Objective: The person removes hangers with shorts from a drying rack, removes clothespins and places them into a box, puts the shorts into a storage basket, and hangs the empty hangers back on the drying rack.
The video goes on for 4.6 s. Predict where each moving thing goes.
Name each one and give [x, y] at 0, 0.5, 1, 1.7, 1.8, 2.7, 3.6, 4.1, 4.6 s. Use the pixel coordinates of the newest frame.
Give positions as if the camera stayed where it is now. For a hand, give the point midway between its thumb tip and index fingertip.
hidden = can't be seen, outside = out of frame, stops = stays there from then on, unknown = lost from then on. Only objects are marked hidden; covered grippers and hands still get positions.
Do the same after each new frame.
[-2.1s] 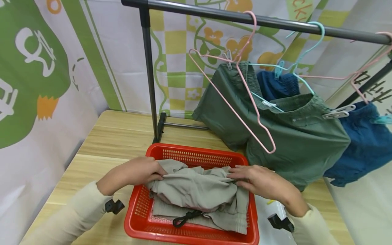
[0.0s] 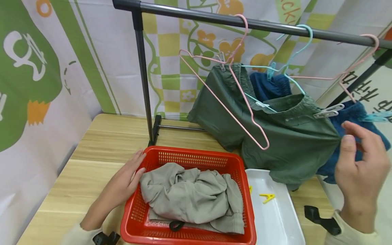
green shorts: [266, 131] [265, 131] [262, 131] [273, 136] [274, 136] [281, 132] [263, 153] [256, 162] [245, 161]
light blue hanger: [282, 80] [281, 80] [281, 80] [289, 81] [293, 79] [310, 72] [276, 114] [263, 129] [251, 137]
gray clothespin: [330, 112] [330, 112] [326, 113] [344, 112] [348, 110] [365, 113] [326, 138] [313, 146] [304, 147]
gray clothespin: [220, 61] [220, 61] [220, 59] [228, 65] [229, 62] [236, 51] [215, 96] [199, 116] [178, 128]
right hand: [347, 128] [331, 122] [324, 123] [345, 124] [348, 123] [364, 126] [326, 148] [314, 155] [303, 159]

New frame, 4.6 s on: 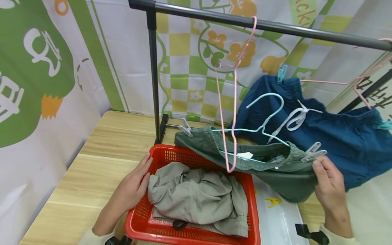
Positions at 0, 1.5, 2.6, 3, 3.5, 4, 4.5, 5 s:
green shorts: [251, 163] [208, 169] [205, 172] stops
light blue hanger: [258, 140] [215, 152] [210, 168] stops
gray clothespin: [314, 152] [269, 159] [255, 177] [255, 178] [260, 177] [278, 178] [277, 211] [277, 211]
gray clothespin: [186, 127] [144, 152] [148, 165] stops
left hand: [155, 165] [145, 160] [150, 171] stops
right hand: [312, 164] [273, 171] [259, 176] [259, 176] [268, 174] [283, 178] [276, 178] [248, 167]

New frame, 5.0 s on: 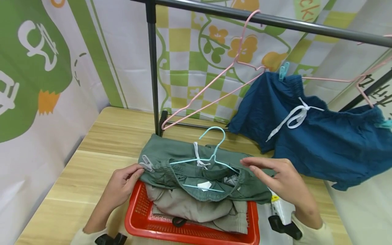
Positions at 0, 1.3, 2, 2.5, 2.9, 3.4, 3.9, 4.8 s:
gray clothespin: [147, 163] [145, 162] [145, 161] [145, 162] [149, 163] [154, 164] [159, 166] [261, 170]
right hand: [248, 165] [147, 159] [145, 165] [142, 166] [140, 164] [138, 163] [155, 167] [258, 168]

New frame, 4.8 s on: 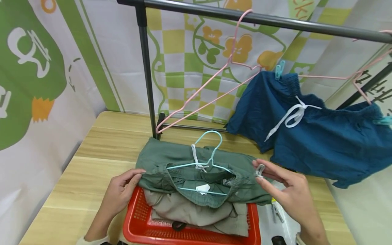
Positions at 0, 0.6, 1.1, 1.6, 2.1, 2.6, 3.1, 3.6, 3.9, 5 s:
gray clothespin: [260, 171] [280, 186] [275, 201] stops
left hand: [148, 173] [147, 174] [147, 174] [147, 174] [152, 178] [159, 183] [162, 183] [170, 177] [175, 178] [165, 166]
right hand: [257, 169] [279, 182] [282, 187] [266, 180] [257, 186] [262, 184] [265, 184] [268, 183] [269, 183] [279, 182]

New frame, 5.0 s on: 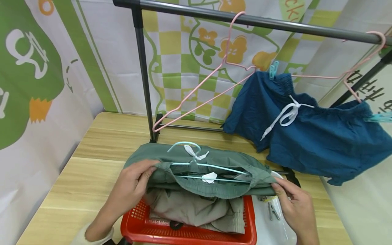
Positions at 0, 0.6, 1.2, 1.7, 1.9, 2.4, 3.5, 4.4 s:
green shorts: [203, 173] [204, 171] [204, 174] [204, 178] [204, 182] stops
light blue hanger: [197, 168] [194, 163] [194, 150] [198, 166] [201, 170] [202, 175] [217, 177] [251, 169]
left hand: [162, 165] [158, 163] [155, 160] [160, 163] [163, 165] [166, 170] [164, 173] [156, 185]
right hand: [274, 179] [276, 179] [273, 181] [264, 183] [267, 181] [262, 182] [275, 187] [310, 186]

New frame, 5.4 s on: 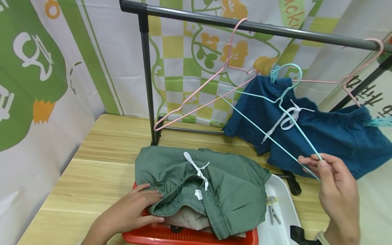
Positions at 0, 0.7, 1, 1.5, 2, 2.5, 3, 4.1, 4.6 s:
light blue hanger: [276, 114] [284, 101] [291, 93] [301, 86] [308, 74] [283, 86] [274, 86] [265, 84] [265, 84]
left hand: [167, 209] [168, 207] [167, 209] [167, 210] [167, 209] [167, 209] [167, 205] [163, 152] [169, 152]
right hand: [317, 157] [324, 140] [345, 133] [356, 127] [362, 118] [336, 119] [320, 123] [256, 157] [236, 158]

